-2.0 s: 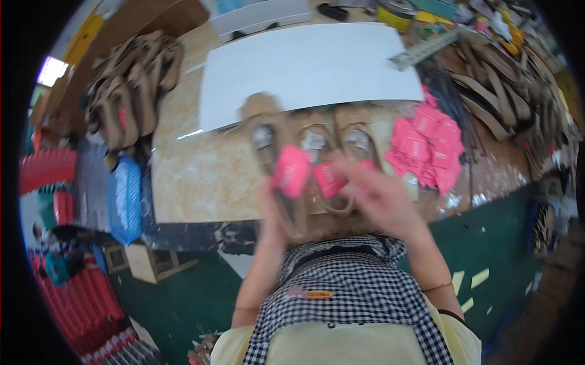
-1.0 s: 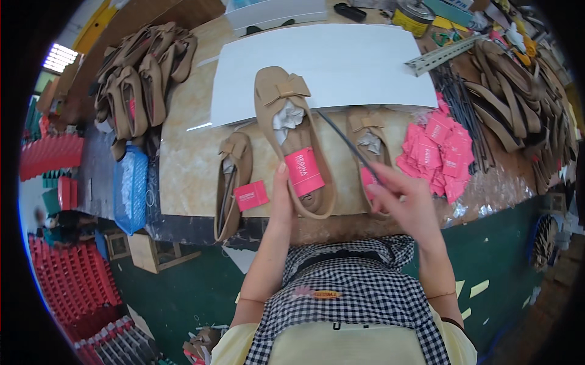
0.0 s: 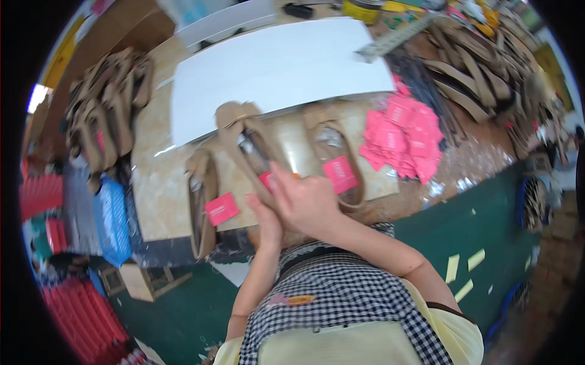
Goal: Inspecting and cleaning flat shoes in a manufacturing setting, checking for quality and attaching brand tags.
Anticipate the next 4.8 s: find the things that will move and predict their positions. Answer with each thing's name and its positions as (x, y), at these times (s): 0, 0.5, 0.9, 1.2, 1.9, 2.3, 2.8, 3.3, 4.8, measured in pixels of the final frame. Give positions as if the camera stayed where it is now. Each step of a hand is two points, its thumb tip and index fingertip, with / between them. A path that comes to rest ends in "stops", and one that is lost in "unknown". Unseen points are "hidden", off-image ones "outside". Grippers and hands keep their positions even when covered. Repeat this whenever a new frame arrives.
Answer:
tan flat shoe with bow and pink tag: (203, 203) (203, 203) (203, 203) (203, 203) (203, 203) (190, 208) (81, 144) hidden hidden
tan flat shoe with bow and pink tag: (256, 157) (229, 197) (229, 197) (229, 197) (229, 197) (222, 192) (96, 125) hidden hidden
tan flat shoe with bow and pink tag: (335, 157) (335, 157) (307, 174) (276, 153) (267, 166) (250, 202) (108, 127) hidden hidden
black plastic shoe stick: (200, 210) (200, 210) (200, 210) (200, 210) (200, 210) (188, 224) hidden hidden hidden
black plastic shoe stick: (261, 160) (226, 208) (226, 208) (226, 208) (226, 208) (221, 199) hidden hidden hidden
black plastic shoe stick: hidden (441, 112) (442, 116) (303, 166) (275, 163) (258, 203) hidden hidden hidden
left hand: (241, 192)/(265, 172) (304, 176)/(288, 154) (285, 184)/(314, 183) (272, 176)/(271, 163) (270, 192)/(284, 174) (245, 216)/(221, 199) (104, 141)/(100, 138) (209, 79)/(214, 51) (265, 199)/(236, 171)
right hand: (274, 185)/(275, 163) (447, 129)/(450, 129) (444, 139)/(448, 131) (332, 204)/(324, 186) (287, 180)/(283, 163) (357, 161)/(353, 147) (324, 181)/(318, 176) (330, 178)/(324, 171) (488, 71)/(488, 69)

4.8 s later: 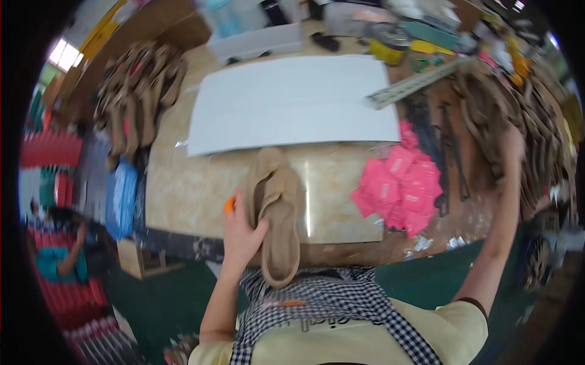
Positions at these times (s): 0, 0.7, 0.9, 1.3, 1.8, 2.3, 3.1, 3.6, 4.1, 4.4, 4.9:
tan flat shoe with bow: (261, 196) (191, 213) (229, 216) (216, 210) stops
tan flat shoe with bow: hidden (226, 210) (226, 210) (226, 210) (226, 210) (226, 210) (226, 210) (226, 210) (248, 197) (255, 197) (249, 196)
tan flat shoe with bow: (281, 225) (296, 203) (297, 202) (297, 193) (297, 193) (320, 197) stops
white stuffing paper: hidden (275, 107) (275, 107) (276, 107) (308, 255) (321, 202) (309, 177) stops
white stuffing paper: hidden hidden hidden hidden (280, 112) (280, 112) (283, 103) (310, 217) (292, 186) (272, 183) (273, 180)
left hand: (259, 220)/(238, 189) (191, 204)/(190, 195) (226, 212)/(224, 204) (276, 104)/(274, 83) (303, 219)/(306, 208) (341, 258)/(328, 254) (281, 104)/(266, 84) (316, 227)/(320, 216) (292, 227)/(291, 221) (311, 249)/(303, 247) (298, 129)/(290, 115)
right hand: (507, 128)/(507, 125) (331, 210)/(331, 188) (334, 209)/(335, 187) (351, 216)/(353, 195) (323, 209)/(318, 189) (330, 204)/(324, 193) (334, 203)/(338, 179) (335, 202)/(322, 193) (298, 203)/(292, 180) (281, 191)/(276, 175) (294, 187)/(292, 160)

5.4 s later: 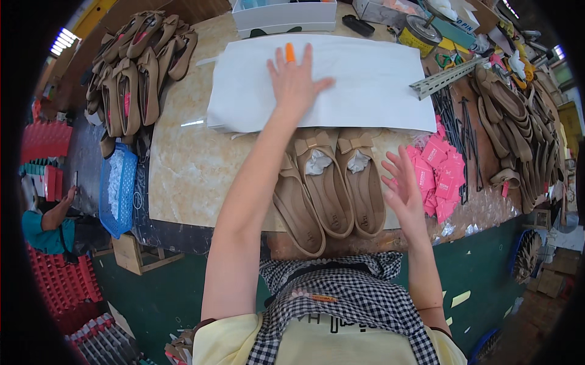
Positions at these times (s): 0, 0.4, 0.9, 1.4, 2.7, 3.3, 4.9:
tan flat shoe with bow: (298, 210) (298, 210) (298, 210) (298, 210) (298, 210) (286, 216) (297, 182)
white stuffing paper: (320, 84) (322, 83) (324, 77) (319, 84) (385, 177) (324, 162) (277, 152)
left hand: (315, 71)/(311, 46) (295, 60)/(293, 47) (267, 48)/(259, 27) (320, 77)/(304, 55) (382, 220)/(397, 204) (278, 204)/(288, 187) (256, 201)/(295, 193)
right hand: (381, 193)/(401, 150) (373, 199)/(386, 161) (368, 199)/(370, 171) (373, 199)/(375, 167) (412, 152)/(380, 145) (317, 189)/(309, 160) (471, 180)/(469, 175)

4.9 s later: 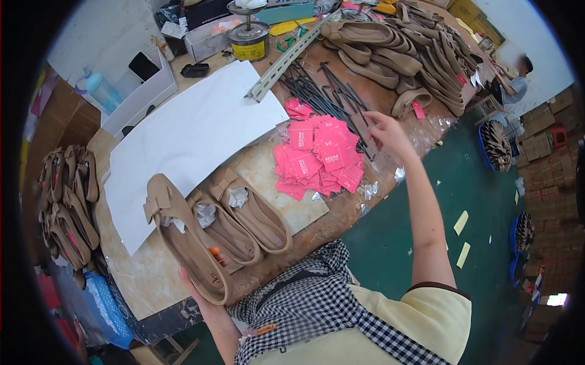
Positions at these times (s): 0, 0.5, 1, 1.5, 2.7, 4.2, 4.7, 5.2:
tan flat shoe with bow: (187, 239) (187, 238) (178, 235) (200, 239) (174, 279) stops
tan flat shoe with bow: (224, 229) (224, 229) (224, 229) (224, 229) (203, 221) (195, 263) stops
tan flat shoe with bow: (254, 211) (254, 211) (254, 211) (254, 211) (254, 211) (250, 213) (187, 240) (192, 225)
white stuffing paper: (238, 197) (238, 197) (238, 197) (238, 197) (238, 197) (236, 200) (173, 224) (180, 204)
white stuffing paper: (206, 214) (206, 214) (206, 214) (206, 214) (190, 203) (180, 244) stops
white stuffing paper: (172, 222) (178, 216) (180, 209) (191, 209) hidden hidden hidden (165, 259)
black plastic shoe stick: (364, 128) (377, 138) (204, 220) (211, 234) hidden (179, 285) stops
black plastic shoe stick: hidden hidden hidden hidden (245, 208) (198, 270) stops
black plastic shoe stick: hidden hidden hidden hidden hidden (358, 114) (405, 149) (217, 228)
left hand: (173, 268)/(202, 245) (173, 266)/(203, 240) (178, 263)/(189, 235) (196, 260)/(212, 240) (199, 243)/(212, 229) (241, 231)/(226, 216) (178, 255)/(193, 243) (194, 240)/(205, 223)
right hand: (368, 129)/(365, 126) (373, 162)/(373, 160) (227, 250)/(216, 234) (232, 264)/(219, 248) (272, 242)/(260, 225) (380, 134)/(375, 130) (404, 149)/(403, 151) (254, 255)/(240, 237)

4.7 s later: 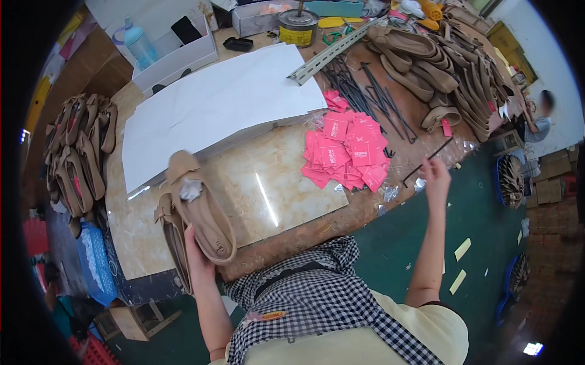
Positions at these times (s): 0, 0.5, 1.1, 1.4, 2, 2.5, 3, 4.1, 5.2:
tan flat shoe with bow: (174, 245) (174, 245) (174, 245) (174, 245) (100, 265) hidden hidden hidden hidden
tan flat shoe with bow: (204, 234) (204, 234) (204, 234) (204, 234) (125, 244) hidden hidden hidden hidden
tan flat shoe with bow: (202, 208) (202, 199) (211, 212) (231, 229) (104, 259) hidden hidden hidden hidden
white stuffing paper: (190, 190) (199, 173) (206, 177) hidden hidden hidden hidden hidden hidden
white stuffing paper: (194, 212) (194, 212) (194, 212) (194, 212) (111, 232) hidden hidden hidden hidden
black plastic shoe stick: (428, 160) (239, 200) (227, 201) (254, 221) (141, 242) hidden hidden hidden hidden
tan flat shoe with bow and pink tag: (441, 118) (441, 118) (441, 118) (441, 118) hidden hidden (450, 121) (416, 139) (401, 132)
tan flat shoe with bow: hidden hidden hidden hidden hidden hidden hidden (402, 45) (198, 230)
tan flat shoe with bow: hidden hidden hidden hidden hidden hidden hidden (412, 45) (222, 205)
tan flat shoe with bow: hidden hidden hidden hidden hidden hidden hidden (409, 49) (233, 189)
left hand: (188, 223)/(205, 214) (210, 210)/(223, 195) (216, 224)/(239, 202) (249, 234)/(230, 216) (138, 260)/(126, 257) (90, 72)/(89, 66) (274, 178)/(278, 169) (408, 138)/(403, 147) (209, 232)/(197, 223)
right hand: (427, 160)/(425, 162) (272, 233)/(261, 214) (247, 221)/(241, 205) (293, 206)/(284, 189) (262, 213)/(255, 212) (256, 218)/(247, 211) (452, 124)/(453, 113) (428, 53)/(429, 53) (261, 202)/(260, 191)

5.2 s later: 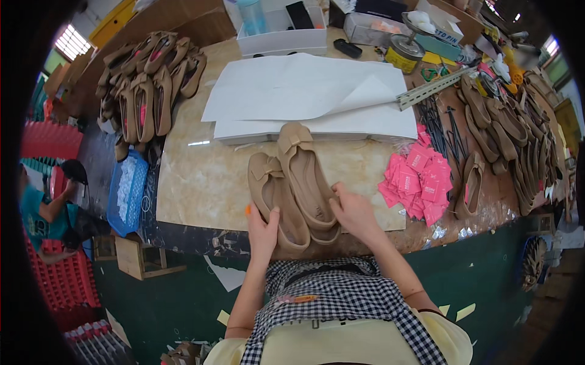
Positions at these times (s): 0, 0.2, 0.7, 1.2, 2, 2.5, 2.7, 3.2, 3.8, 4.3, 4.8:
tan flat shoe with bow: (315, 224) (315, 224) (315, 224) (315, 224) (315, 224) (315, 224) (315, 224) (315, 224) (315, 224) (309, 203) (305, 191)
tan flat shoe with bow: (307, 176) (326, 176) (346, 193) stops
white stuffing paper: (302, 89) (302, 89) (302, 91) (347, 220) (342, 177) (336, 172) stops
white stuffing paper: hidden hidden hidden (316, 100) (316, 100) (310, 102) (352, 195) (303, 109) (362, 175) (306, 188) (301, 191)
left hand: (271, 205)/(260, 193) (275, 215)/(260, 192) (295, 88)/(289, 79) (344, 229)/(345, 221) (365, 245)/(355, 240) (317, 112)/(312, 92) (363, 256)/(367, 243) (306, 92)/(285, 70) (365, 232)/(361, 224) (297, 179)/(294, 161) (341, 251)/(331, 247)
right hand: (333, 198)/(335, 188) (361, 197)/(356, 186) (377, 224)/(380, 201) (345, 215)/(342, 190) (350, 178)/(351, 156) (361, 206)/(367, 177) (372, 172)/(354, 169) (361, 193)/(353, 178) (384, 172)/(368, 162) (325, 191)/(328, 164) (314, 196)/(305, 186)

